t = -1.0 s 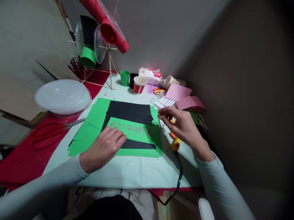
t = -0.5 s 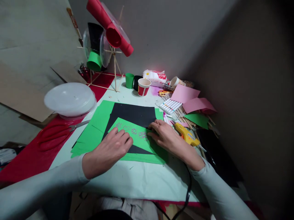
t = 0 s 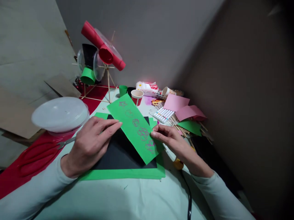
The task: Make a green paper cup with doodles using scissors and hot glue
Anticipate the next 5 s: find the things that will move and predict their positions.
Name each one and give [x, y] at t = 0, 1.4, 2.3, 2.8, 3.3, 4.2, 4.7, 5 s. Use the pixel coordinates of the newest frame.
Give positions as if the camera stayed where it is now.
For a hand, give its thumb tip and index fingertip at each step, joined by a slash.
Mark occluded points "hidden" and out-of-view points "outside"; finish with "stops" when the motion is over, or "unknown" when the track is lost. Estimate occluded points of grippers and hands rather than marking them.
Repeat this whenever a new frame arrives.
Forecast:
green paper strip with pink doodles: [136, 126] [130, 146] [132, 144] [131, 137] [128, 142] [129, 141] [134, 140] [132, 142]
left hand: [111, 133]/[124, 125] [115, 137]/[117, 140] [123, 141]/[118, 133] [124, 139]/[117, 134] [125, 140]/[124, 130] [126, 141]/[125, 138] [126, 145]/[123, 142] [124, 142]/[121, 143]
right hand: [149, 132]/[154, 138] [143, 141]/[145, 147] [145, 134]/[149, 138] [143, 140]/[146, 137] [143, 151]/[139, 144] [140, 147]/[138, 150] [142, 139]/[145, 148] [139, 143]/[142, 151]

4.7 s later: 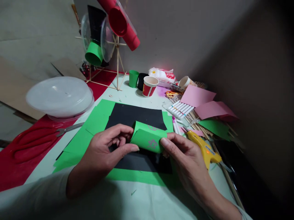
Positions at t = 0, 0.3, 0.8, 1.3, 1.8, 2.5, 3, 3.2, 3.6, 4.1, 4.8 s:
green paper strip with pink doodles: [148, 137] [145, 140] [144, 140] [139, 149] [141, 156] [150, 155] [145, 152] [145, 153] [146, 149] stops
left hand: [139, 143]/[134, 139] [135, 139]/[131, 140] [128, 131]/[133, 132] [124, 128]/[130, 133] [135, 135]/[129, 136] [143, 157]/[144, 139] [145, 148]/[144, 143] [144, 148]/[143, 142] [148, 158]/[145, 147] [152, 166]/[152, 148] [146, 155]/[147, 148]
right hand: [160, 138]/[162, 150] [156, 143]/[158, 152] [155, 140]/[161, 157] [159, 143]/[164, 166] [161, 145]/[161, 152] [163, 138]/[162, 142] [162, 138]/[165, 135] [158, 141]/[158, 132] [163, 139]/[161, 137] [162, 138]/[160, 137] [162, 138]/[160, 140]

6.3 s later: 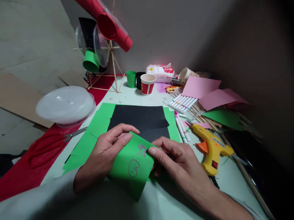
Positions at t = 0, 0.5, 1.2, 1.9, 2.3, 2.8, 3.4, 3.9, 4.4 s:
green paper strip with pink doodles: [132, 164] [140, 152] [149, 139] [141, 135] [142, 130] [122, 182] [135, 158] [137, 155] [137, 162]
left hand: [133, 133]/[137, 136] [146, 154]/[142, 136] [145, 147]/[139, 151] [131, 130]/[126, 136] [124, 126]/[132, 122] [137, 149]/[141, 147] [139, 140]/[130, 142] [132, 138]/[131, 139] [131, 137]/[137, 133]
right hand: [148, 146]/[148, 160] [155, 138]/[154, 148] [164, 127]/[164, 134] [159, 133]/[159, 137] [169, 135]/[158, 135] [154, 175]/[137, 176] [159, 135]/[149, 130] [156, 144]/[149, 144] [154, 146]/[146, 137]

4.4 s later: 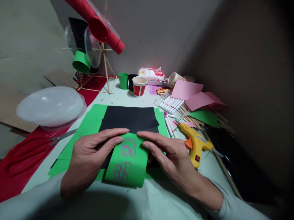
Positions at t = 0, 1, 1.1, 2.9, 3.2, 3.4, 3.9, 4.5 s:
green paper strip with pink doodles: [127, 160] [128, 156] [127, 157] outside [74, 142] [97, 136] [100, 134] [97, 136]
red-handled scissors: [40, 147] [40, 147] [40, 147] [49, 116] [127, 135] [130, 138] [133, 140] [144, 139]
left hand: [122, 137]/[128, 132] [131, 143]/[131, 146] [131, 143]/[130, 149] outside [82, 126]/[67, 138] [103, 124]/[79, 130] [105, 125]/[94, 132] [102, 127]/[89, 132]
right hand: [144, 144]/[136, 136] [146, 143]/[139, 134] [146, 143]/[140, 134] outside [131, 144]/[127, 156] [138, 149]/[134, 162] [144, 158]/[136, 158] [140, 148]/[141, 134]

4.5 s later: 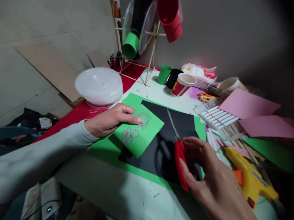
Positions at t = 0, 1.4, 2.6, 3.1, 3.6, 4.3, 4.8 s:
green paper strip with pink doodles: [139, 130] [154, 166] [152, 167] [151, 166] [154, 165] [140, 139] [144, 146]
red-handled scissors: [180, 149] [204, 163] [205, 169] [205, 167] [205, 161] [194, 167] [186, 173]
left hand: [146, 123]/[132, 123] [162, 159]/[154, 169] [155, 139]/[160, 146] [154, 138]/[164, 142] [163, 151]/[145, 153] [152, 121]/[147, 117] [156, 127]/[157, 121]
right hand: [178, 158]/[180, 143] [174, 155]/[185, 149] [173, 158]/[184, 152] [172, 158]/[184, 150] [175, 155]/[188, 146] [175, 171]/[186, 172] [164, 178]/[174, 173]

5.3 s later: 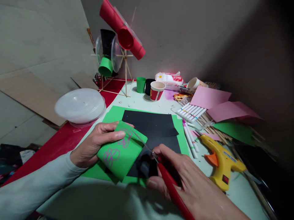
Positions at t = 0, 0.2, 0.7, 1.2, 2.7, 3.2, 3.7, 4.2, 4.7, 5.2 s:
green paper strip with pink doodles: [122, 150] [122, 145] [121, 133] [130, 145] [138, 158] [141, 157] [137, 144] [133, 139] [122, 125] [119, 126]
red-handled scissors: [160, 166] [162, 162] [153, 149] [172, 145] [172, 145] [172, 145] [172, 145] [172, 145] [153, 151] [168, 142]
left hand: [129, 133]/[133, 127] [127, 129]/[130, 126] [123, 121]/[120, 122] [129, 131]/[120, 142] [139, 141]/[138, 130] [139, 171]/[155, 154] [141, 159]/[145, 134] [138, 145]/[138, 125] [128, 130]/[126, 111] [127, 132]/[123, 110]
right hand: [143, 177]/[159, 175] [146, 171]/[160, 171] [157, 157]/[154, 145] [135, 158]/[136, 165] [139, 156]/[139, 169] [143, 158]/[143, 164] [145, 156]/[153, 153] [160, 141]/[158, 149] [159, 161]/[155, 153] [152, 155]/[157, 133]

